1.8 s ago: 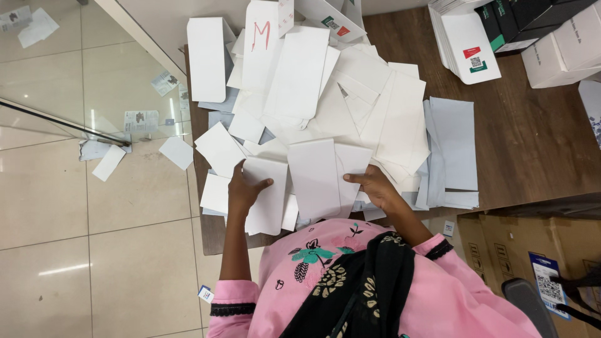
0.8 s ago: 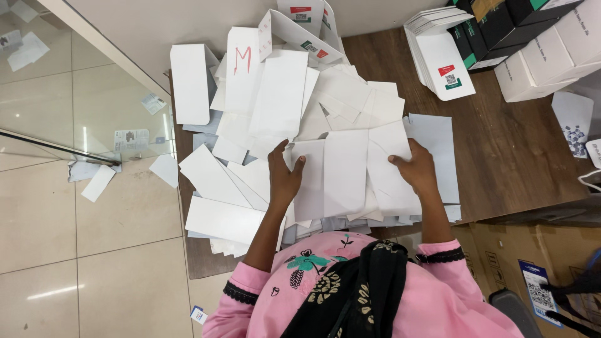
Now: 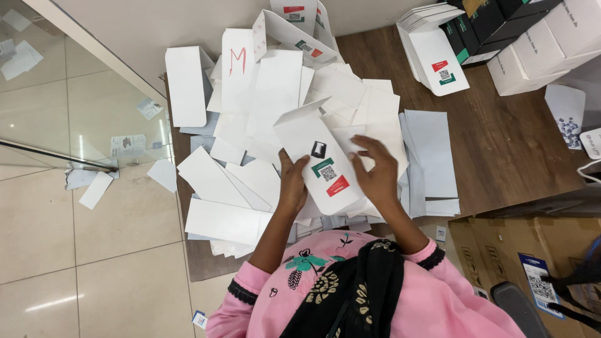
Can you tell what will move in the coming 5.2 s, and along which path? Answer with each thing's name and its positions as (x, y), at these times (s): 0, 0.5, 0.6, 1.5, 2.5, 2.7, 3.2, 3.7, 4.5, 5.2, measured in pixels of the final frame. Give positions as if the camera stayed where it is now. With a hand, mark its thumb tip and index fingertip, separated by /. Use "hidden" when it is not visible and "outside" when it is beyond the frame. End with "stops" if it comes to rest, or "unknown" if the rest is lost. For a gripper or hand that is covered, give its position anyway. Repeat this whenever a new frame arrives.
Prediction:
white folded QR stand: (313, 195) (317, 206) (317, 206) hidden (337, 138) (313, 155) (302, 162) (314, 154) (411, 108) (435, 58)
white folded QR stand: (349, 146) (348, 156) (353, 149) (304, 150) (283, 145) hidden hidden hidden hidden hidden
white QR stand with black sticker: (318, 160) (295, 153) (295, 152) hidden hidden hidden hidden hidden hidden hidden
left hand: (307, 157)/(295, 142) (291, 159)/(275, 137) (288, 156)/(273, 136) (285, 153)/(286, 145) (280, 152)/(263, 137) (296, 156)/(286, 147) (287, 150)/(280, 138) (315, 161)/(301, 144) (409, 141)/(394, 117) (435, 105)/(416, 74)
right hand: (350, 156)/(354, 139) (358, 163)/(364, 161) (368, 157)/(370, 148) (319, 213)/(315, 161) (359, 158)/(358, 149) (313, 191)/(304, 174) (328, 183)/(342, 176) (339, 165)/(350, 153) (424, 128)/(424, 123) (434, 99)/(458, 88)

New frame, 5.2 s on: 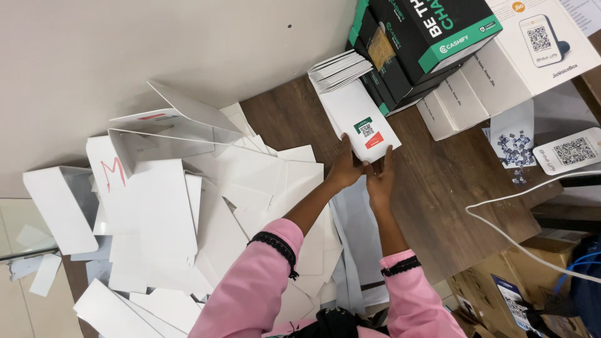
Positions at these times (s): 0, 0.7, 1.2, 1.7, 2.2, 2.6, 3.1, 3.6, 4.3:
white folded QR stand: (162, 208) (162, 208) (162, 208) (174, 211) (204, 240) (227, 249) (227, 256) (217, 256) (229, 282)
white folded QR stand: hidden hidden hidden (205, 196) (237, 230) (255, 225) (252, 233) (244, 232) hidden
left hand: (369, 167)/(344, 134) (325, 202)/(329, 187) (186, 242)/(158, 226) (213, 240)/(156, 227) (235, 278)/(177, 255) (227, 270)/(210, 268) (218, 271)/(219, 269) (208, 267)/(203, 265) outside/(242, 320)
right hand: (364, 164)/(390, 146) (326, 198)/(328, 181) (237, 250)/(236, 238) (256, 266)/(256, 255) (254, 272)/(256, 260) (256, 274)/(259, 262) (262, 274)/(265, 261) (241, 290)/(243, 266) (246, 290)/(248, 260)

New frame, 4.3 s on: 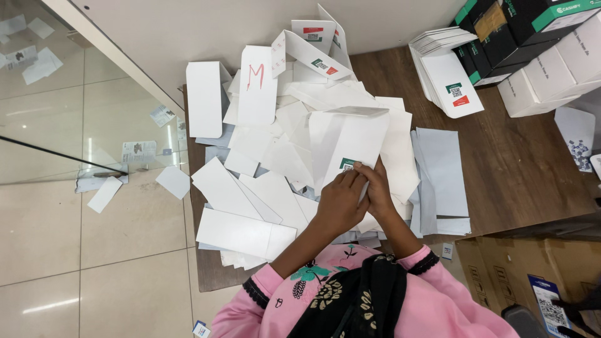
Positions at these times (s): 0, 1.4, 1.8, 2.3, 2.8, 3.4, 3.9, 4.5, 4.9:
white folded QR stand: (357, 146) (274, 150) hidden hidden hidden hidden hidden hidden hidden
white folded QR stand: hidden (347, 142) (312, 162) (292, 157) hidden hidden hidden hidden hidden
white folded QR stand: (320, 141) (320, 141) (320, 141) (338, 148) (311, 159) (328, 145) (395, 109) (458, 67) (453, 68)
left hand: (363, 193)/(364, 173) (264, 159)/(260, 148) (299, 164)/(296, 154) (292, 164)/(285, 154) (305, 165)/(303, 160) (333, 169)/(326, 158) (379, 137)/(366, 140) (444, 105)/(417, 85) (435, 77)/(412, 57)
right hand: (360, 163)/(361, 145) (364, 155)/(342, 136) (329, 163)/(328, 157) (349, 163)/(356, 158) (304, 200)/(301, 181) (342, 172)/(358, 147) (394, 154)/(396, 143) (443, 113)/(479, 99) (433, 112)/(477, 91)

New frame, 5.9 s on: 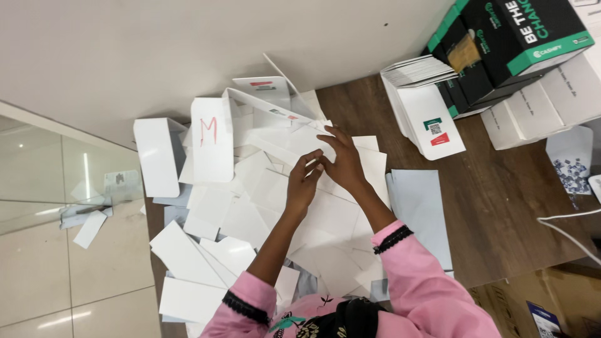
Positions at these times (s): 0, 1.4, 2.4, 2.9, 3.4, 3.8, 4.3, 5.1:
white folded QR stand: (277, 117) (277, 202) (281, 207) hidden hidden hidden hidden hidden
white folded QR stand: (261, 90) (261, 90) (310, 209) (270, 212) (277, 209) (280, 203) (280, 206) hidden
white folded QR stand: (286, 83) (286, 83) (286, 83) (286, 83) (286, 83) (287, 89) (351, 116) (301, 199)
left hand: (320, 167)/(319, 154) (268, 213)/(263, 201) (263, 210)/(266, 202) (277, 215)/(265, 207) (279, 215)/(257, 202) (275, 211)/(259, 200) (274, 213)/(259, 200) (285, 220)/(259, 202)
right hand: (322, 156)/(319, 138) (304, 116)/(297, 103) (342, 230)/(366, 215) (289, 236)/(305, 214) (302, 198)/(301, 194) (288, 93)/(286, 58) (353, 144)/(362, 130) (299, 250)/(299, 254)

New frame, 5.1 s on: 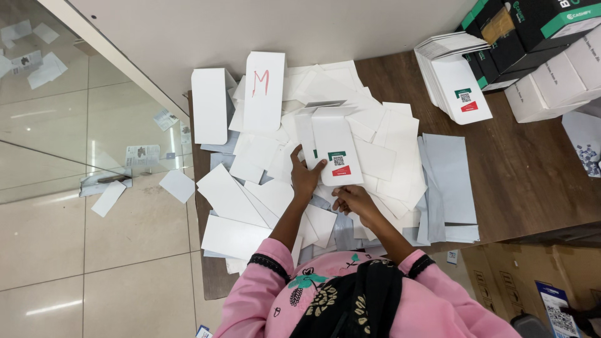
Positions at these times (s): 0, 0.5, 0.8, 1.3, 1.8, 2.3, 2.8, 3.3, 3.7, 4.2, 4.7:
white QR stand marked with red M: (264, 91) (264, 91) (265, 91) (268, 81) (323, 152) (332, 151) (332, 151) (331, 151) hidden hidden hidden
white folded QR stand: (209, 106) (209, 106) (209, 106) (209, 106) (209, 106) (209, 106) (216, 103) (209, 80) (313, 148) (331, 148) (350, 150)
left hand: (325, 161)/(300, 145) (322, 158)/(312, 143) (289, 125)/(261, 109) (267, 109)/(253, 105) (302, 169)/(315, 170) (245, 127)/(210, 112) (213, 130)/(190, 122) (210, 116)/(207, 109) (330, 189)/(340, 172) (344, 195)/(345, 180) (332, 159)/(322, 138)
right hand: (336, 190)/(334, 196) (345, 159)/(339, 157) (333, 161)/(332, 157) (336, 158)/(334, 156) (357, 140)/(334, 147) (334, 158)/(336, 151) (334, 157)/(336, 151) (333, 157)/(334, 151) (359, 138)/(344, 143) (334, 156)/(335, 149) (358, 156)/(363, 140)

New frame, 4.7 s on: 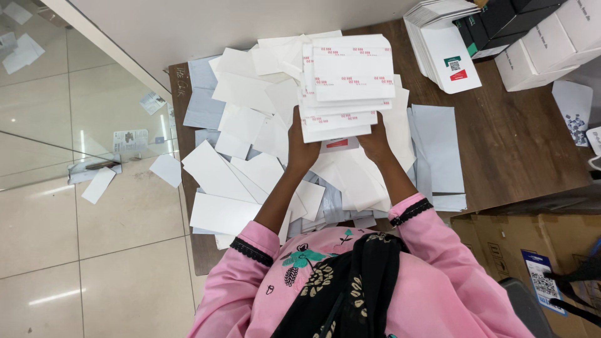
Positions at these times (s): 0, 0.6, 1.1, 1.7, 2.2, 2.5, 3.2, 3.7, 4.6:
white folded QR stand: (340, 117) (347, 105) (437, 61) (460, 43) (450, 48) (443, 50) (445, 45) (458, 28) (459, 39)
left hand: (321, 126)/(311, 104) (333, 128)/(322, 109) (416, 93)/(408, 77) (437, 95)/(425, 53) (384, 77)/(383, 55) (362, 96)/(357, 76) (395, 92)/(390, 68) (441, 74)/(435, 50) (412, 79)/(421, 46)
right hand: (349, 126)/(354, 110) (343, 129)/(355, 108) (436, 87)/(445, 72) (452, 99)/(459, 66) (419, 102)/(410, 87) (408, 97)/(420, 73) (406, 91)/(444, 62) (438, 75)/(447, 50) (434, 88)/(481, 57)

